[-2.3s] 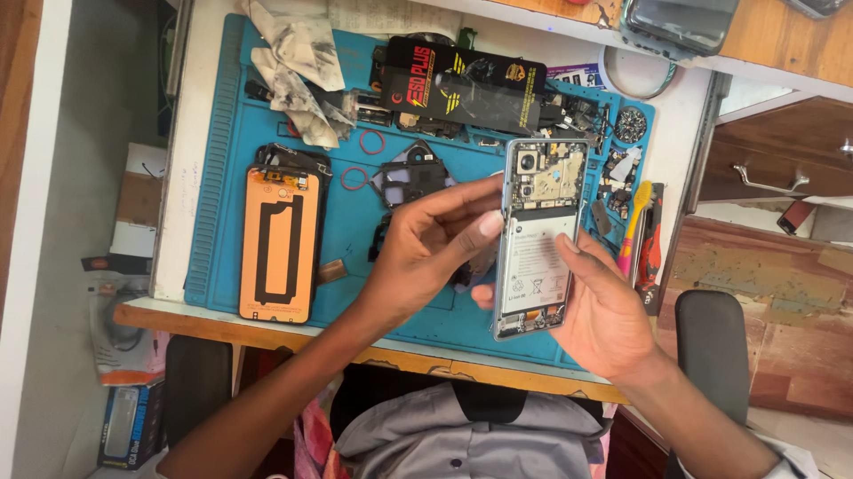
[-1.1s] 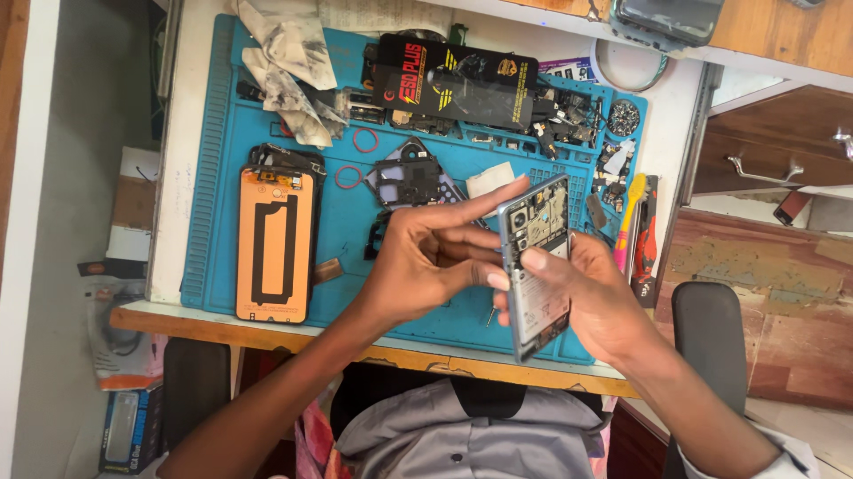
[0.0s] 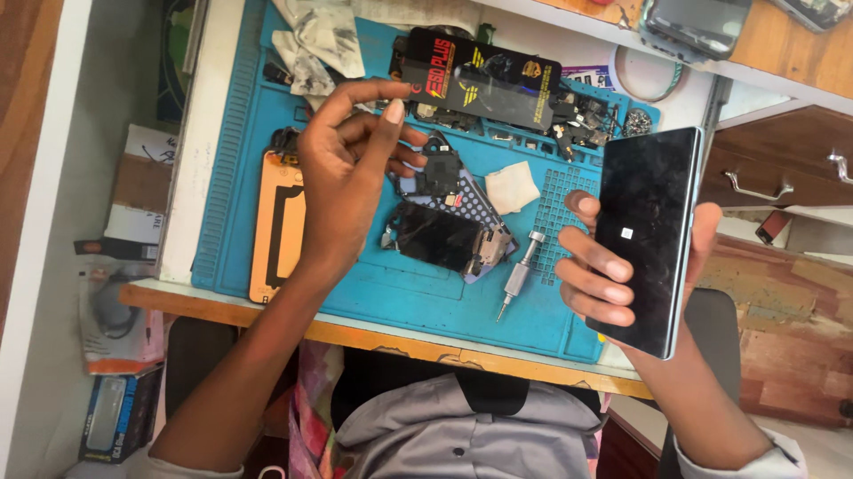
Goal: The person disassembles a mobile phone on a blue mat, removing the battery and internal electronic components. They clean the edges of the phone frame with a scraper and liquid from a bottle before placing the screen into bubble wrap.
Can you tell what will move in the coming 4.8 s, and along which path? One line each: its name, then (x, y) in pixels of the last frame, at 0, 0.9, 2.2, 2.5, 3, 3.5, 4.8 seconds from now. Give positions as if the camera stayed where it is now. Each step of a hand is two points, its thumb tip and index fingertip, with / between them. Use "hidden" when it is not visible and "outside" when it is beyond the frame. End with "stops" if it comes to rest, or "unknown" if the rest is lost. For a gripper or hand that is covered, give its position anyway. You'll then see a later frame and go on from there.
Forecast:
light blue phone frame with screen: (646, 239) (582, 179) (506, 229) (505, 229) (494, 235) (482, 233) (488, 247)
white phone battery: hidden (586, 200) (511, 252) (506, 253) (490, 259) (479, 256) (482, 270)
phone motherboard with cameras: hidden (578, 125) (501, 177) (505, 176) (504, 178) (491, 173) (503, 192)
small charging circuit board: hidden hidden (517, 303) (508, 302) (481, 313) (472, 312) hidden
left hand: (397, 108)/(406, 91) (436, 279)/(474, 216) (465, 187)/(495, 138) (472, 188)/(485, 131) (472, 192)/(484, 128) (421, 172)/(477, 128) (457, 190)/(498, 144)
right hand: (722, 216)/(603, 229) (534, 210)/(591, 137) (534, 206)/(566, 176) (533, 212)/(547, 197) (520, 220)/(537, 204) (523, 218)/(545, 204) (516, 231)/(530, 216)

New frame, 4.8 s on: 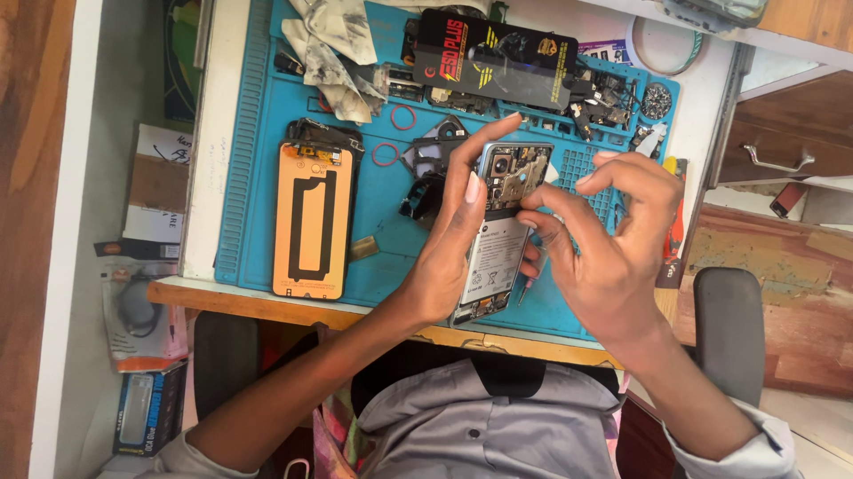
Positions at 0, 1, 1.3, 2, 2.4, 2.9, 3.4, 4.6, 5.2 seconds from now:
light blue phone frame with screen: (501, 233) (498, 237) (498, 243) (498, 245) (454, 200) (402, 185) (403, 201) (414, 220) (408, 216)
white phone battery: (494, 257) (492, 262) (492, 268) (492, 270) (458, 220) (422, 210) (427, 226) (436, 242) (435, 238)
phone motherboard with cameras: (516, 176) (511, 180) (514, 185) (518, 184) (447, 136) (375, 140) (380, 177) (406, 215) (393, 209)
left hand: (469, 174)/(508, 125) (470, 181)/(501, 138) (477, 187)/(509, 143) (482, 190)/(509, 150) (389, 133)/(434, 99) (335, 182)/(348, 125) (354, 244)/(344, 160) (379, 291)/(359, 200) (364, 280)/(351, 192)
right hand: (527, 216)/(542, 200) (520, 219)/(532, 206) (522, 224)/(528, 206) (516, 228)/(522, 215) (494, 250)/(507, 230) (465, 274)/(472, 255) (459, 277)/(468, 256) (464, 278)/(474, 261) (473, 253)/(482, 236)

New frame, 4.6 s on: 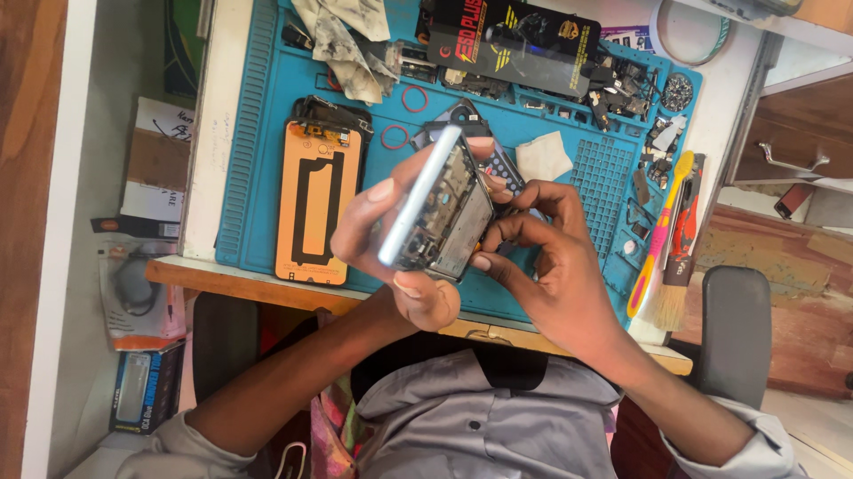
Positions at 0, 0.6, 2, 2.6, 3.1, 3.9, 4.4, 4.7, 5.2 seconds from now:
light blue phone frame with screen: (443, 208) (436, 203) (434, 170) (558, 225) (448, 160) (517, 229) (487, 187) (512, 220) (513, 236)
white phone battery: (462, 232) (463, 227) (459, 203) (585, 177) (648, 163) (606, 176) stops
black flex cable with orange ends: hidden hidden hidden hidden hidden (538, 257) (661, 189) (613, 193) (612, 184)
phone motherboard with cameras: (435, 202) (420, 195) (414, 125) (429, 100) (440, 83) (538, 164) (497, 118) (537, 155) (550, 173)
small charging circuit board: hidden hidden hidden hidden (466, 257) (504, 314) (480, 281) (482, 309) (487, 317)
left hand: (403, 281)/(384, 184) (388, 269)/(375, 174) (373, 190)/(382, 109) (567, 304)/(621, 264) (367, 85)/(446, 40) (487, 160)/(526, 113) (429, 112)/(486, 69) (472, 141)/(537, 99) (512, 154)/(554, 124)
right hand: (478, 269)/(490, 252) (489, 244)/(499, 227) (506, 239)/(522, 193) (543, 263)/(509, 235) (644, 175)/(668, 142) (537, 212)/(552, 194) (682, 171)/(685, 157) (628, 166)/(638, 132) (560, 210)/(576, 177)

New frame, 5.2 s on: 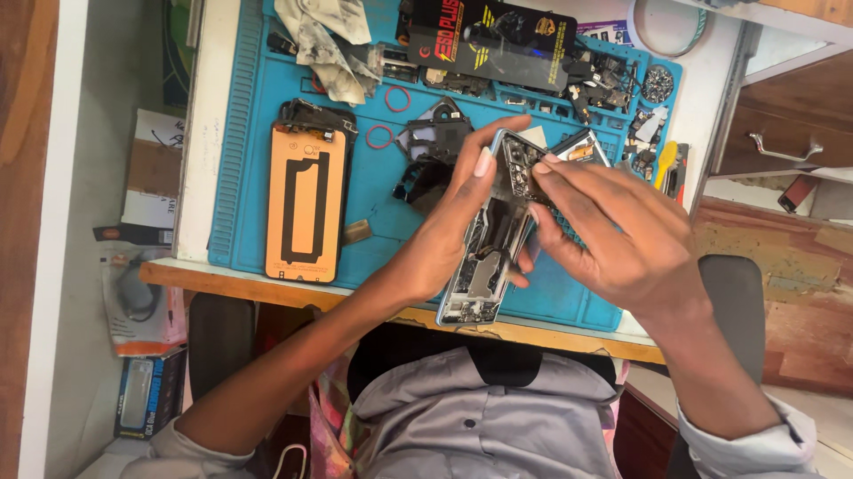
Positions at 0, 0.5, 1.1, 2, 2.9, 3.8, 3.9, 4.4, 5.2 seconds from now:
light blue phone frame with screen: (493, 232) (422, 156) (383, 129) (429, 153) (445, 171) (445, 169) (437, 165) (398, 132) (405, 148)
phone motherboard with cameras: (525, 169) (593, 114) (459, 142) hidden hidden hidden hidden (460, 153) (460, 153)
small charging circuit board: (471, 311) (435, 248) (405, 213) (440, 241) (442, 255) (492, 247) (503, 226) (502, 225) hidden
left hand: (484, 152)/(529, 122) (347, 88)/(431, 49) (295, 64)/(389, 34) (362, 92)/(407, 44) (399, 95)/(444, 96) (399, 98)/(453, 96) (379, 94)/(455, 96) (319, 67)/(419, 58) (336, 108)/(354, 65)
right hand: (538, 205)/(549, 172) (623, 137)/(630, 116) (482, 191)/(460, 169) (490, 233)/(469, 215) (472, 284)/(459, 256) (490, 258)/(491, 245) (532, 223)/(525, 219) (503, 196)/(501, 168) (464, 253)/(452, 224)

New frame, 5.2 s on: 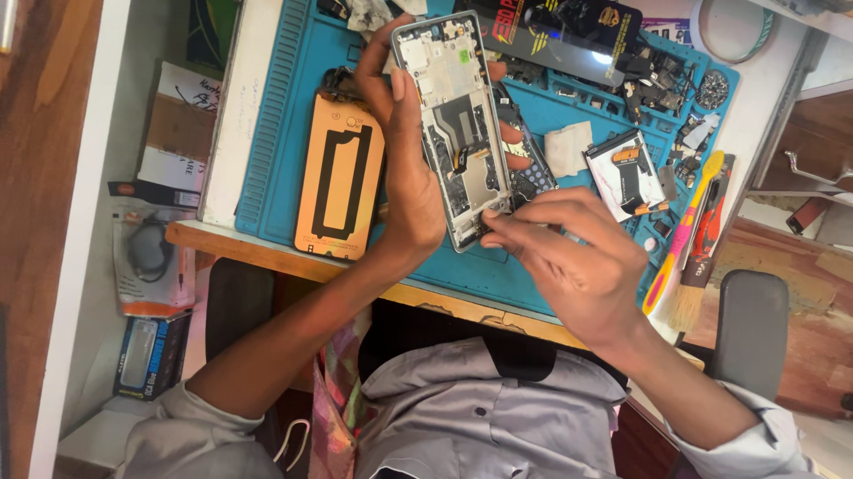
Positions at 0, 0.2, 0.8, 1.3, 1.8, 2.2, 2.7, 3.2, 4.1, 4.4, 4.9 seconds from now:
light blue phone frame with screen: (454, 130) (458, 136) (463, 140) (463, 141) (468, 147) (466, 152) (538, 118) (388, 15) (410, 52) (412, 49) (408, 41)
black flex cable with orange ends: (630, 181) (630, 181) (630, 181) (630, 181) (630, 181) (630, 181) hidden hidden (632, 171) (632, 182) (646, 142)
thin white antenna cable: hidden hidden hidden hidden hidden (591, 212) (675, 212) (572, 178) (637, 190) stops
left hand: (391, 82)/(411, 38) (402, 84)/(416, 45) (403, 92)/(420, 50) (406, 98)/(421, 59) (416, 92)/(429, 49) (393, 89)/(455, 54) (505, 17)/outside outside outside outside outside
right hand: (500, 244)/(495, 213) (493, 245)/(495, 218) (491, 240)/(502, 221) (502, 237)/(500, 216) (505, 240)/(500, 222) (568, 208)/(569, 210) (622, 209)/(589, 201) (552, 180)/(548, 166) (615, 168)/(657, 130) (612, 172)/(649, 140) (724, 95)/(667, 74)

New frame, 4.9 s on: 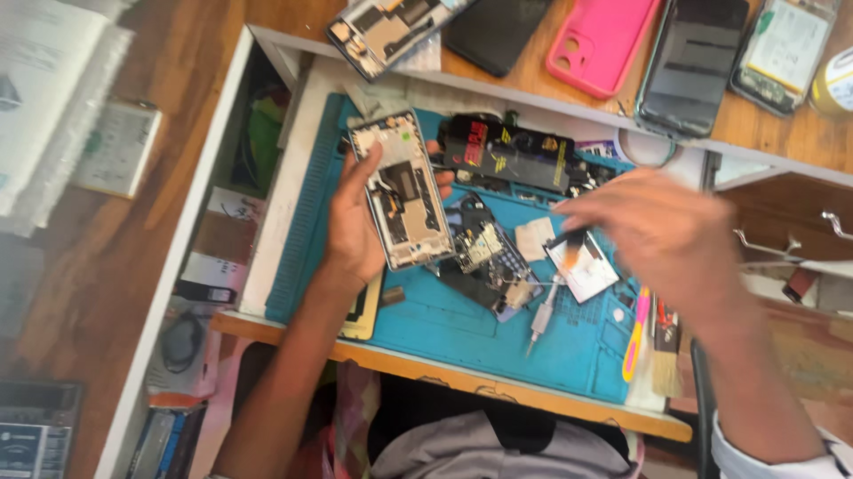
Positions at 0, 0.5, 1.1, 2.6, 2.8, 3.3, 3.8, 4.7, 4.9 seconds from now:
white phone battery: (582, 265) (582, 265) (605, 248) (474, 332) (474, 340) (505, 270) (483, 253) stops
black flex cable with orange ends: (573, 247) (478, 287) (478, 287) (478, 287) (478, 287) (478, 287) (478, 287) hidden hidden
left hand: (374, 147)/(403, 133) (371, 146)/(396, 128) (373, 144)/(396, 127) (357, 143)/(387, 122) stops
right hand: (614, 216)/(572, 206) (534, 243)/(542, 217) (598, 224)/(608, 219) (471, 326)/(456, 297) (469, 352)/(458, 314) (497, 276)/(481, 245) (484, 259)/(457, 220) (473, 280)/(509, 218) (469, 276)/(508, 219)

